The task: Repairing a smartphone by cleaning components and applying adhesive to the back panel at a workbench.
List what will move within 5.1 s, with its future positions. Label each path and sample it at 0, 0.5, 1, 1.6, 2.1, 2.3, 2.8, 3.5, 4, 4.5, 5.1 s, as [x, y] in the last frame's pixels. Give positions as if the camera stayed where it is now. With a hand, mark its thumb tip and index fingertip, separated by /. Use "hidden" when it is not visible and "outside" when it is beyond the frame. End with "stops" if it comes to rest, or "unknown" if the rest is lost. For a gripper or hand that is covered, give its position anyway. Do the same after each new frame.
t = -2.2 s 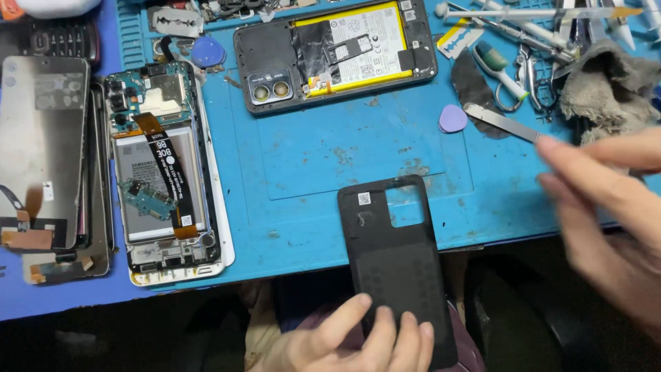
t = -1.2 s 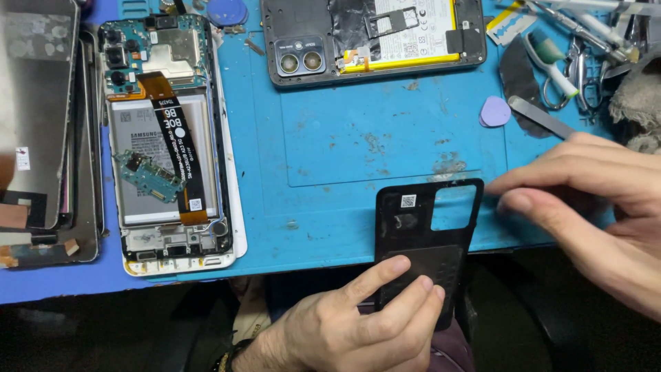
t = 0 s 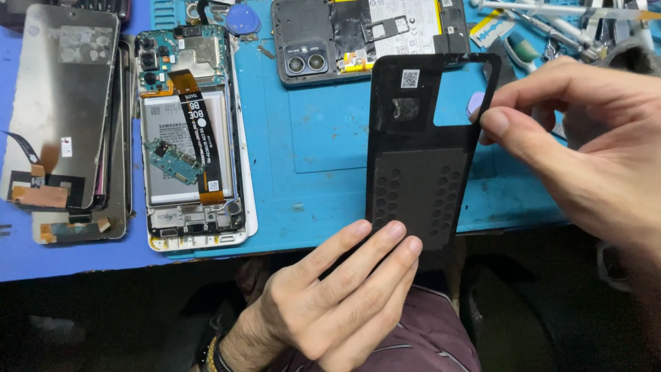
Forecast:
black phone back panel: [423, 160] [408, 124] [487, 58] [486, 57] [514, 50] [489, 50] [449, 48] [460, 48] [469, 56] [488, 65] [480, 52]
left hand: [397, 265]/[408, 264] [384, 281]/[400, 268] [341, 166]/[336, 99] [434, 131]/[451, 127] [447, 143]/[456, 130] [430, 140]/[443, 119] [403, 133]/[416, 113] [412, 144]/[420, 119] [424, 153]/[432, 134] [436, 163]/[440, 133] [415, 166]/[448, 142]
right hand: [491, 113]/[491, 105] [478, 224]/[476, 212] [523, 155]/[523, 152] [496, 180]/[492, 167] [486, 189]/[486, 157] [485, 189]/[479, 163] [500, 170]/[496, 155] [508, 176]/[502, 159] [477, 187]/[471, 153] [439, 190]/[445, 144] [505, 150]/[490, 160]

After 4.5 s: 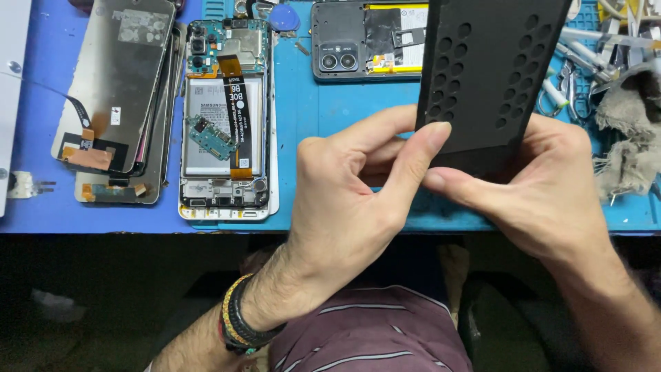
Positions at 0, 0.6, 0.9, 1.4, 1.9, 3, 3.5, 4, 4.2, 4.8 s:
black phone back panel: [487, 57] [481, 45] [493, 56] [509, 66] [495, 136] [472, 160] [470, 158] [467, 164] [474, 163] [470, 168]
left hand: [437, 137]/[442, 113] [419, 135]/[449, 120] [433, 169]/[431, 182] [425, 135]/[423, 127] [423, 180]/[415, 185] [408, 134]/[433, 88] [424, 120]/[425, 83] [422, 102]/[413, 91] [418, 96]/[402, 91] [381, 128]/[395, 109]
right hand: [439, 175]/[447, 134] [501, 139]/[488, 149] [503, 153]/[497, 175] [509, 171]/[496, 176] [505, 191]/[513, 193] [499, 205]/[494, 196] [492, 207]/[489, 192] [497, 213]/[493, 200] [501, 210]/[496, 201] [491, 211]/[493, 197]

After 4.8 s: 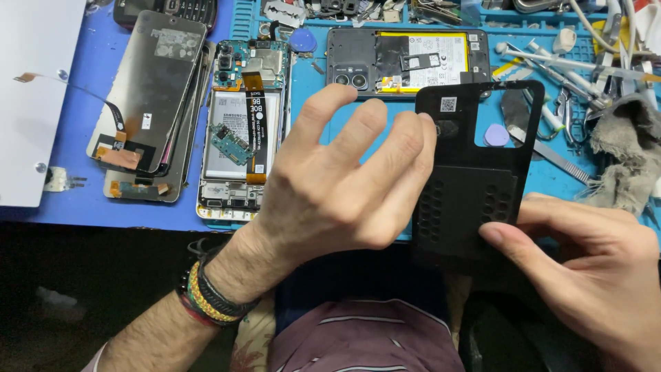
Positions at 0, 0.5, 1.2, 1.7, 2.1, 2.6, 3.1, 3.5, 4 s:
black phone back panel: [472, 184] [467, 191] [472, 190] [478, 196] [456, 214] stops
left hand: [390, 144]/[404, 127] [408, 152]/[400, 150] [389, 162]/[377, 144] [334, 322]/[320, 317] [404, 187]/[381, 161] [406, 185]/[395, 185] [422, 179]/[396, 175] [418, 179]/[393, 181] [414, 176]/[388, 176]
right hand: [492, 227]/[494, 213] [488, 238]/[510, 235] [501, 227]/[501, 225] [512, 236]/[505, 228] [496, 260]/[480, 249] [501, 254]/[486, 244] stops

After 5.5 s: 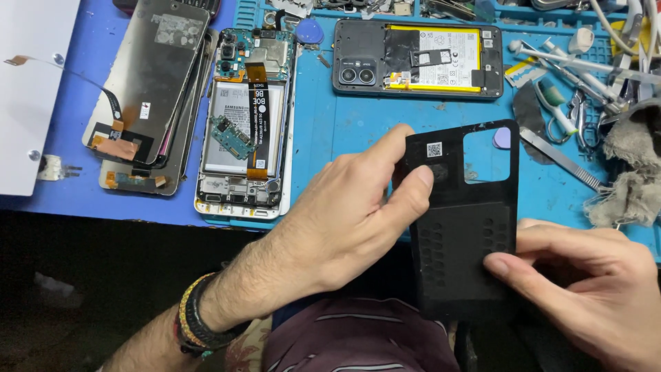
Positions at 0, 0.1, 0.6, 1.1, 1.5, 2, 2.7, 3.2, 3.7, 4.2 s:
black phone back panel: [465, 219] [464, 219] [462, 220] [463, 220] [479, 250] [466, 241] [464, 239] [461, 238] [451, 240] [448, 244]
left hand: [428, 179]/[398, 181] [429, 182]/[399, 178] [428, 176]/[398, 175] [432, 179]/[405, 157] [470, 188]/[448, 194] [462, 203]/[459, 197] [462, 203]/[462, 191] [458, 202]/[459, 190] [456, 201]/[456, 194] [453, 206]/[450, 200]
right hand: [498, 263]/[492, 253] [495, 262]/[489, 252] [495, 260]/[490, 252] [501, 265]/[491, 238] [499, 197]/[527, 140] [494, 188]/[492, 140] [486, 189]/[499, 140] [488, 186]/[496, 138] [474, 190]/[481, 147] [482, 185]/[479, 153]

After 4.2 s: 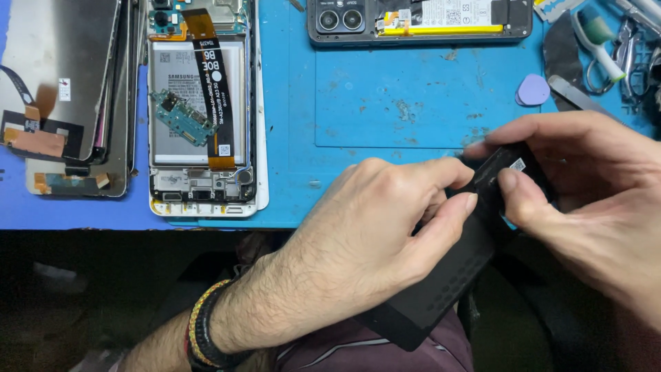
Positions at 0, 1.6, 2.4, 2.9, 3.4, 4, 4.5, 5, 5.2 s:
black phone back panel: [460, 250] [491, 253] [487, 252] [490, 252] [492, 250] stops
black curved tweezers: hidden outside outside outside outside outside [640, 196] [629, 200] [633, 182]
left hand: [469, 208]/[463, 196] [501, 209]/[497, 193] [498, 212]/[495, 201] [494, 211]/[492, 195] [499, 211]/[492, 196] [501, 201]/[501, 186] [503, 206]/[503, 190] [502, 209]/[500, 189] [502, 215]/[504, 187]
right hand: [503, 172]/[502, 130] outside outside unknown

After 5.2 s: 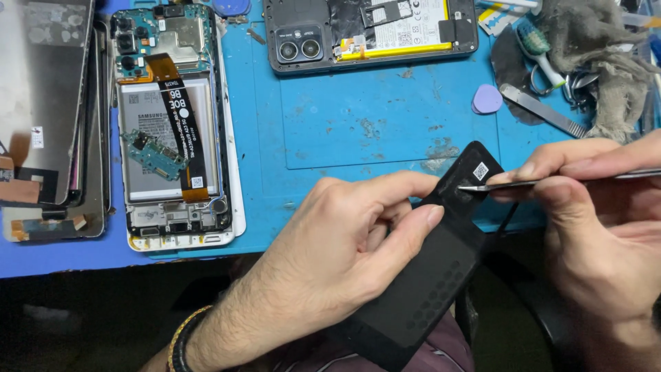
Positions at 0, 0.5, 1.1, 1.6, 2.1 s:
black phone back panel: [434, 258] [430, 254] [428, 249] [432, 252] [436, 240]
black curved tweezers: [568, 181] [570, 193] [626, 169] [643, 241] outside
left hand: [434, 222]/[439, 195] [430, 219]/[440, 194] [426, 214]/[433, 186] [426, 214]/[435, 190] [413, 208]/[415, 145]
right hand: [547, 173]/[546, 186] [572, 193]/[582, 193] [638, 189]/[623, 190] [572, 226]/[583, 196] outside

